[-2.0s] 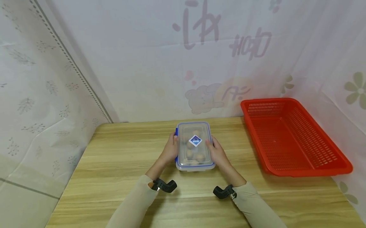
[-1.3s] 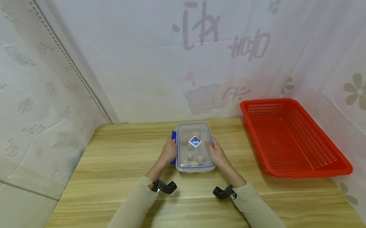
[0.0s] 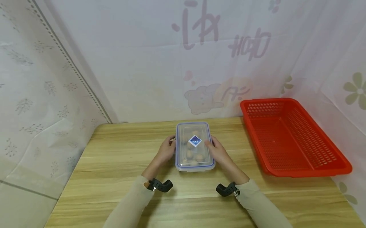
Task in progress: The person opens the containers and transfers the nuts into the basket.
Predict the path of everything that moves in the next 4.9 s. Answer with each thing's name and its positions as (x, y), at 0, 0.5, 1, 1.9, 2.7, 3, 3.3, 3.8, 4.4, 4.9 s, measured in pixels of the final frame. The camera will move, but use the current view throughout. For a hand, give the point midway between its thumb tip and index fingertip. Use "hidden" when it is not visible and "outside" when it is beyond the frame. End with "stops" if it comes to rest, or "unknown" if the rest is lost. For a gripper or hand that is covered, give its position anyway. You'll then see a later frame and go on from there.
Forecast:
clear plastic lid with blue seal: (194, 145) (195, 145) (195, 145) (195, 144) (196, 136) (196, 130) (198, 125) (193, 121) (181, 130) (161, 135)
left hand: (170, 138) (171, 140) (174, 142) (174, 141) (174, 130) (171, 125) (171, 124) (169, 121) (156, 122) (137, 129)
right hand: (203, 137) (206, 140) (205, 141) (205, 141) (208, 129) (211, 125) (209, 127) (207, 123) (195, 125) (176, 130)

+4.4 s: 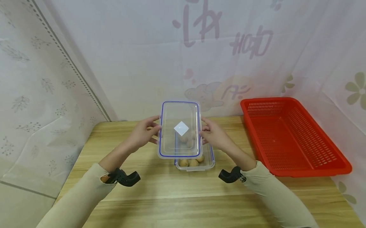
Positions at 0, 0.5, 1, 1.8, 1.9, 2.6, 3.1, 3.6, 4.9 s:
clear plastic lid with blue seal: (181, 129) (162, 134) (146, 143) (136, 154) (135, 155) (136, 158) (136, 159) (136, 159) (136, 155)
left hand: (155, 121) (136, 127) (119, 138) (110, 149) (110, 150) (112, 155) (112, 155) (112, 155) (127, 139)
right hand: (195, 124) (176, 129) (156, 139) (147, 155) (147, 155) (147, 158) (147, 159) (145, 159) (164, 139)

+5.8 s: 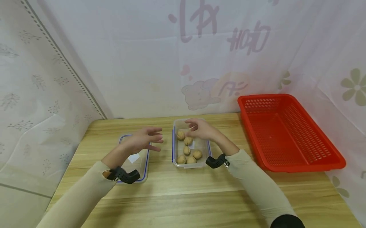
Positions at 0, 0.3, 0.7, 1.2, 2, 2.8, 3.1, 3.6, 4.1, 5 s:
walnut: (181, 135) (181, 135) (181, 135) (181, 135) (180, 135) (181, 134) (182, 131) (183, 128) (191, 122) (213, 115)
left hand: (156, 134) (161, 135) (167, 139) (170, 143) stops
right hand: (181, 128) (181, 128) (177, 130) (174, 132) (174, 135) (174, 134) (176, 130) (177, 128) (185, 122) (208, 115)

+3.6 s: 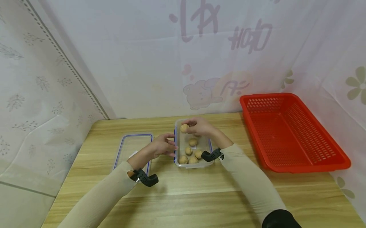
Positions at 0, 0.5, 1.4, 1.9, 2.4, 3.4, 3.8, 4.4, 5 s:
walnut: (185, 128) (192, 122) (215, 115) (233, 109) (252, 105) (253, 113) (253, 115) stops
right hand: (178, 128) (186, 121) (209, 114) (228, 108) (246, 104) (249, 112) (248, 115) (248, 114) (252, 107)

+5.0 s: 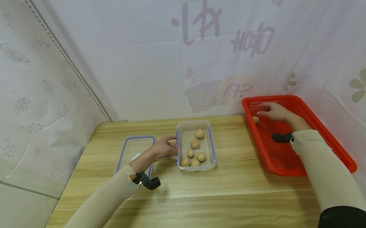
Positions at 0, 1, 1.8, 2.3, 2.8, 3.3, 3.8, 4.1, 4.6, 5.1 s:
walnut: (200, 134) (200, 134) (200, 134) (200, 134) (197, 134) (194, 134) (191, 135) (190, 135) stops
right hand: (254, 110) (233, 112) (201, 124) (190, 127) (189, 131) (190, 132) (187, 134) (184, 134) stops

